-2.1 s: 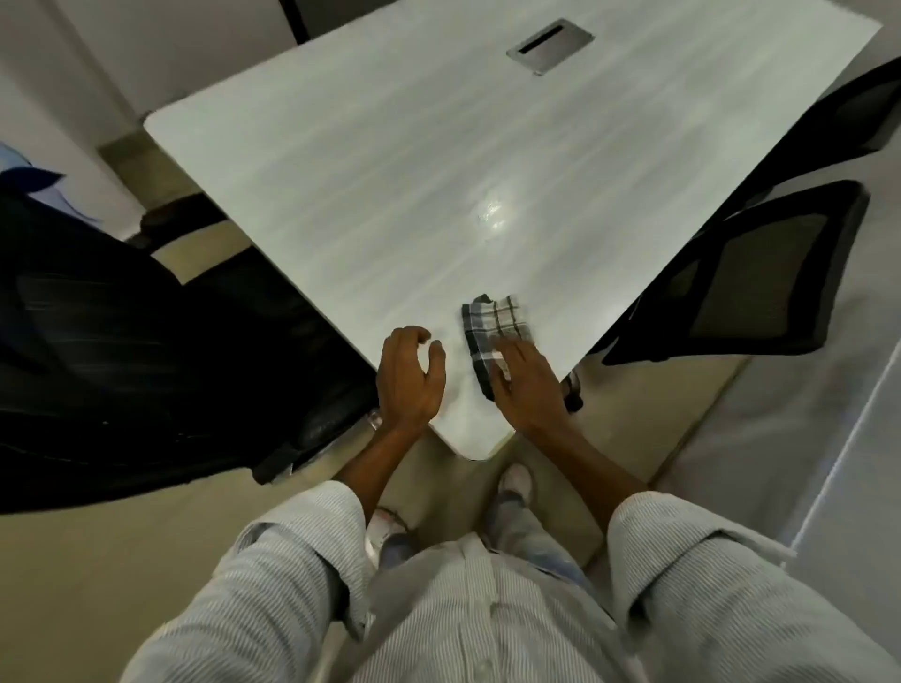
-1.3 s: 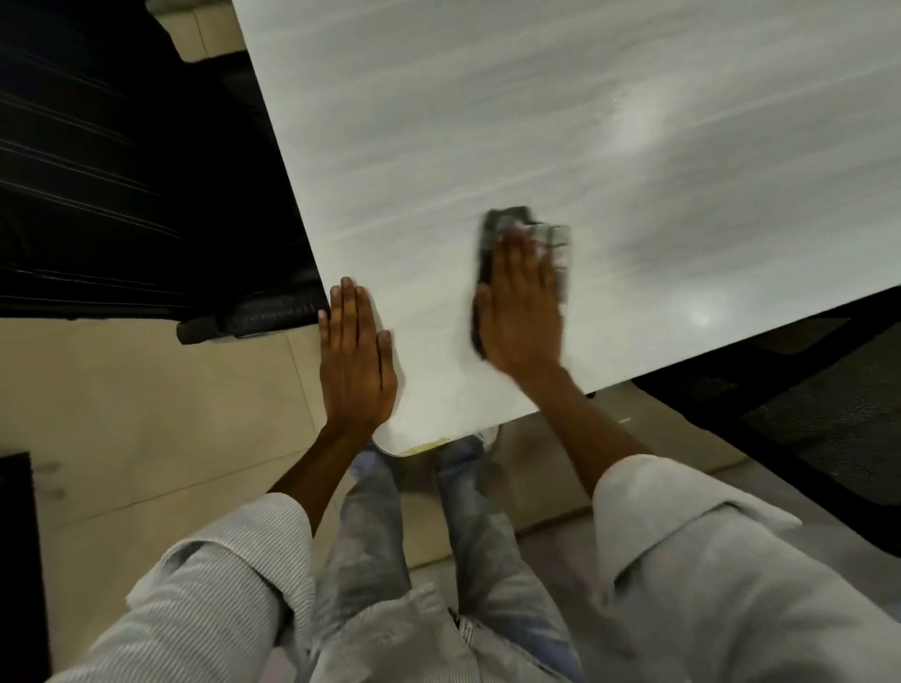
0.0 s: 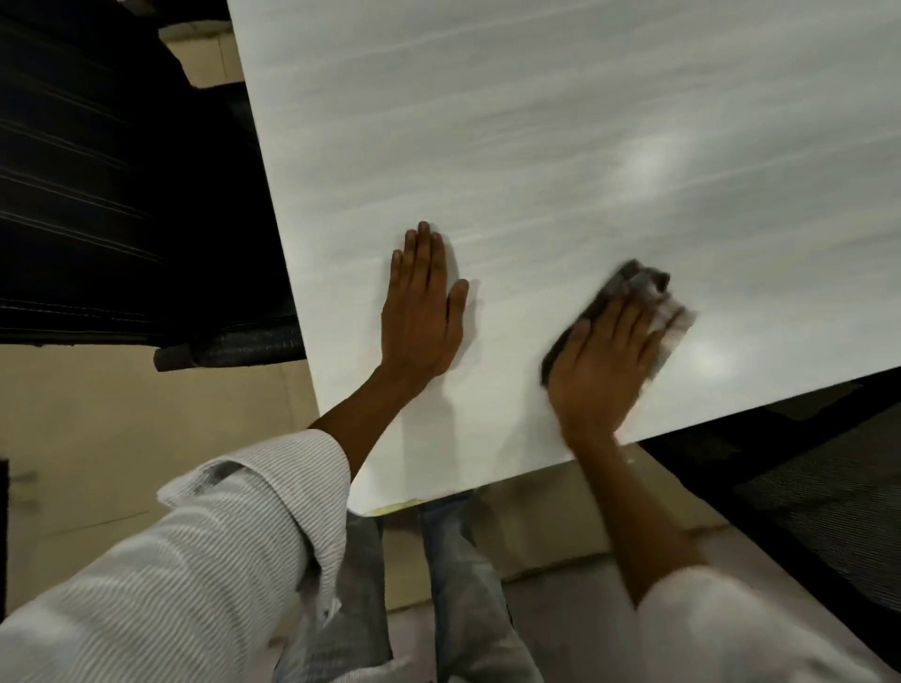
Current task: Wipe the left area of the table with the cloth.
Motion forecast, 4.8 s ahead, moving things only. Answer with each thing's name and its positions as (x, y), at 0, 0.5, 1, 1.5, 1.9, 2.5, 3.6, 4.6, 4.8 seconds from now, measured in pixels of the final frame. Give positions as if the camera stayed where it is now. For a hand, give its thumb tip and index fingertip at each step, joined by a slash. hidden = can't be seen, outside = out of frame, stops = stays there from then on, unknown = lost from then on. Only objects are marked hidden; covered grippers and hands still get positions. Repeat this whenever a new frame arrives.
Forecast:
folded plaid cloth: (617, 335) (710, 336) (727, 287) (729, 230) (691, 256) (833, 286) outside outside outside
left hand: (458, 277)/(432, 233) (534, 259)/(510, 213) (550, 272)/(536, 225) (552, 271)/(536, 224) (633, 256)/(609, 216) (728, 251)/(699, 214) (881, 221)/(839, 192) outside outside
right hand: (575, 325)/(617, 294) (687, 319)/(730, 297) (703, 283)/(735, 255) (703, 218)/(723, 194) (659, 247)/(675, 205) (801, 279)/(816, 233) outside outside outside

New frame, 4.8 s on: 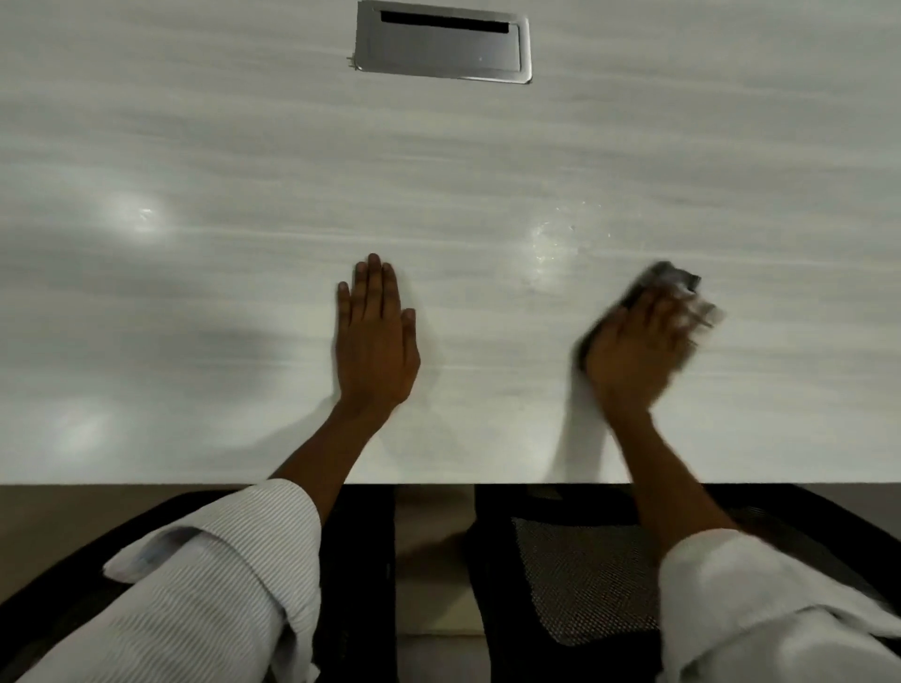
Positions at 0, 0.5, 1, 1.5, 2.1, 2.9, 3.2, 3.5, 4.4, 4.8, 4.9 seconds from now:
folded plaid cloth: (649, 327) (747, 325) (746, 274) (744, 295) (688, 266) outside (803, 256) outside outside outside outside
left hand: (405, 310)/(381, 271) (523, 326)/(500, 284) (518, 324)/(498, 282) (519, 324)/(494, 284) (562, 322)/(534, 278) (712, 312)/(689, 270) (757, 296)/(741, 255) (839, 303)/(828, 262) (850, 310)/(833, 269) (825, 330)/(807, 288) (827, 329)/(806, 287)
right hand: (604, 318)/(642, 290) (727, 309)/(754, 281) (715, 253)/(733, 225) (721, 291)/(733, 255) (670, 270)/(671, 218) (899, 286)/outside (809, 250)/(814, 205) outside (888, 392)/outside outside outside

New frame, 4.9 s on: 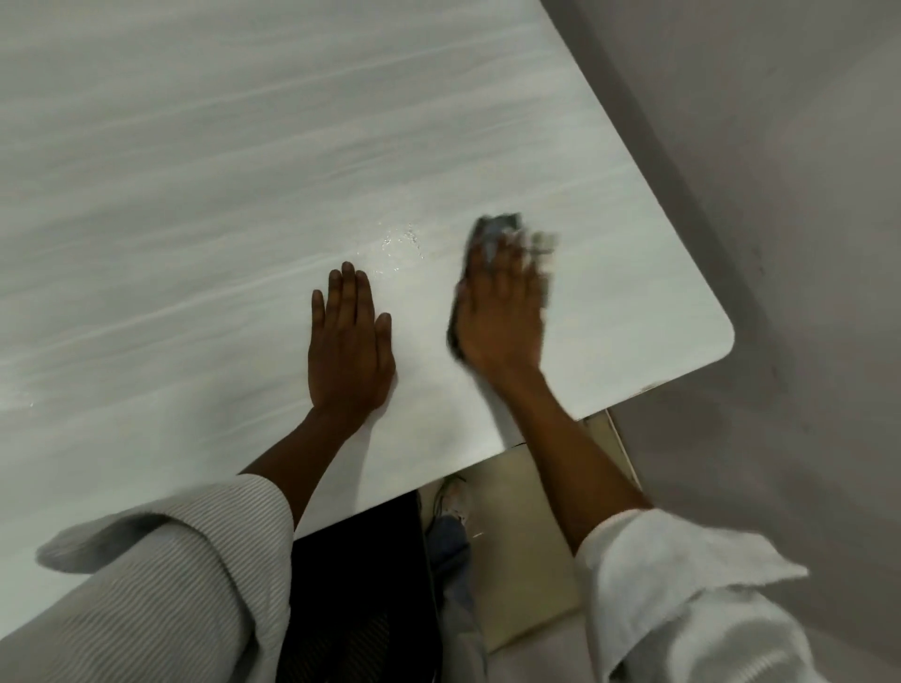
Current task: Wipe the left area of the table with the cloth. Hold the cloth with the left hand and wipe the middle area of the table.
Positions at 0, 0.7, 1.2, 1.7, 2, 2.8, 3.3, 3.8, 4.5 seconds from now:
folded plaid cloth: (500, 292) (403, 284) (411, 308) (421, 303) (420, 270) (404, 135) (455, 106) (507, 101) (291, 200)
left hand: (378, 315)/(353, 276) (325, 334)/(291, 293) (354, 313)/(328, 292) (429, 291)/(392, 259) (447, 260)/(414, 222) (430, 127)/(405, 94) (474, 92)/(459, 66) (529, 100)/(523, 70) (326, 188)/(290, 157)
right hand: (474, 282)/(496, 242) (373, 288)/(380, 242) (423, 290)/(438, 240) (476, 264)/(483, 225) (518, 240)/(526, 205) (530, 233)/(547, 197) (529, 234)/(544, 198) (526, 231)/(543, 195) (473, 222)/(483, 184)

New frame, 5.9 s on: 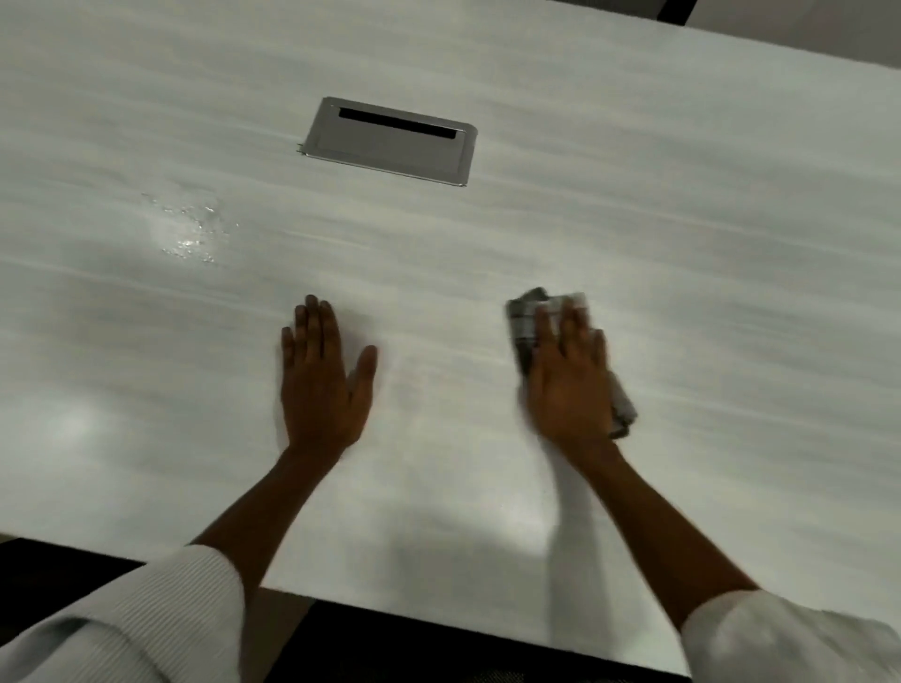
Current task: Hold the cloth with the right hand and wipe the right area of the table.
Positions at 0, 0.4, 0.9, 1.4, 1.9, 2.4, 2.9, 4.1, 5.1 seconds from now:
folded plaid cloth: (567, 366) (426, 296) (390, 250) (385, 231) (332, 276) (198, 306) (142, 290) outside outside
left hand: (353, 350)/(304, 311) (247, 342)/(185, 311) (247, 341)/(185, 306) (246, 339)/(179, 306) (63, 298)/(9, 262) outside outside outside outside
right hand: (548, 346)/(561, 302) (400, 301)/(408, 255) (357, 239)/(367, 199) (337, 218)/(355, 184) (303, 250)/(342, 224) (175, 282)/(194, 240) (101, 282)/(113, 235) outside outside

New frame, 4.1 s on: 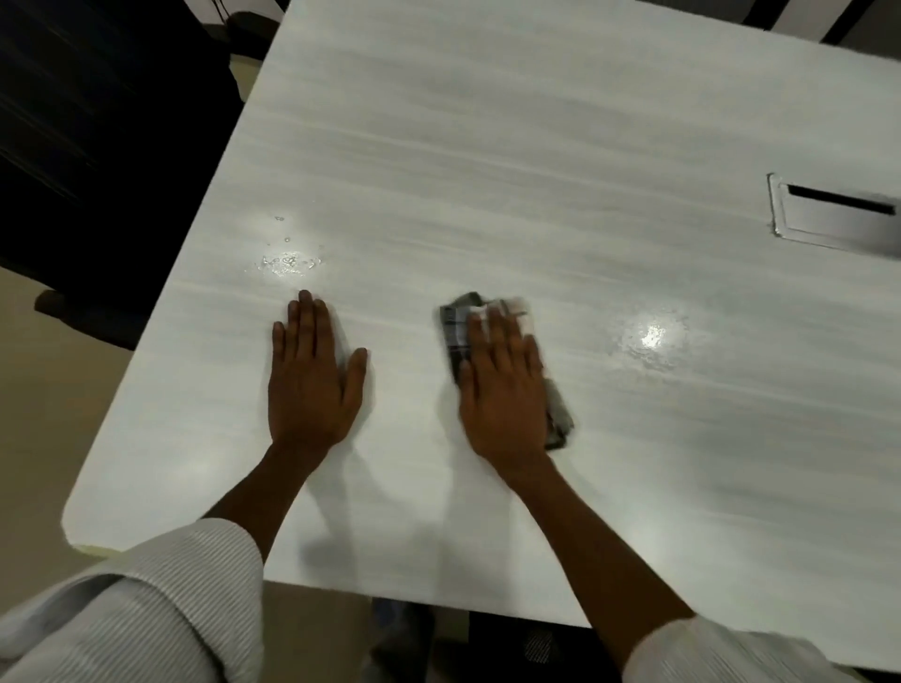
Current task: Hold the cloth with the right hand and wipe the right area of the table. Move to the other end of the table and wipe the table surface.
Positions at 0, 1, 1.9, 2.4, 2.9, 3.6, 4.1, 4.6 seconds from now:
folded plaid cloth: (501, 373) (389, 265) (342, 337) (275, 264) (290, 309) (221, 291) (212, 207) (211, 208)
left hand: (355, 349)/(310, 304) (254, 326)/(204, 279) (234, 314)/(198, 275) (202, 239)/(192, 205) (206, 237)/(202, 206) (239, 172)/(277, 152) (215, 141)/(263, 137) outside
right hand: (469, 361)/(484, 313) (356, 251)/(374, 210) (316, 328)/(317, 279) (237, 242)/(253, 198) (265, 270)/(297, 231) (219, 247)/(263, 240) (204, 176)/(251, 162) outside/(42, 20)

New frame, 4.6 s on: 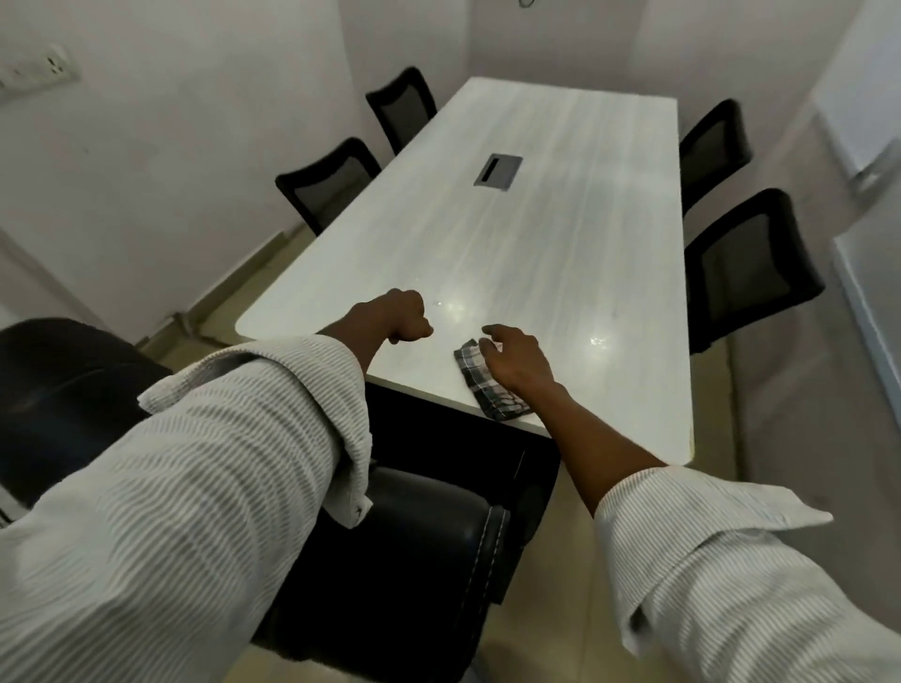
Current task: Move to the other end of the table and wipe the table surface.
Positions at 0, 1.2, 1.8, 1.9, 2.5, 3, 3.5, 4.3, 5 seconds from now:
folded plaid cloth: (493, 380) (493, 380) (487, 371) (492, 377) (460, 374) (416, 332) (433, 293) (405, 349) (376, 324)
left hand: (425, 329)/(410, 330) (378, 296)/(381, 290) (403, 320)/(415, 305) (406, 323)/(419, 308) (411, 328)/(422, 306) (399, 271)/(413, 261) (396, 273)/(411, 262) (368, 258)/(384, 247) (353, 255)/(369, 245)
right hand: (484, 340)/(483, 329) (396, 290)/(413, 292) (446, 355)/(469, 352) (463, 357)/(487, 354) (444, 344)/(477, 348) (406, 306)/(435, 310) (418, 276)/(446, 276) (398, 310)/(423, 325) (366, 292)/(384, 308)

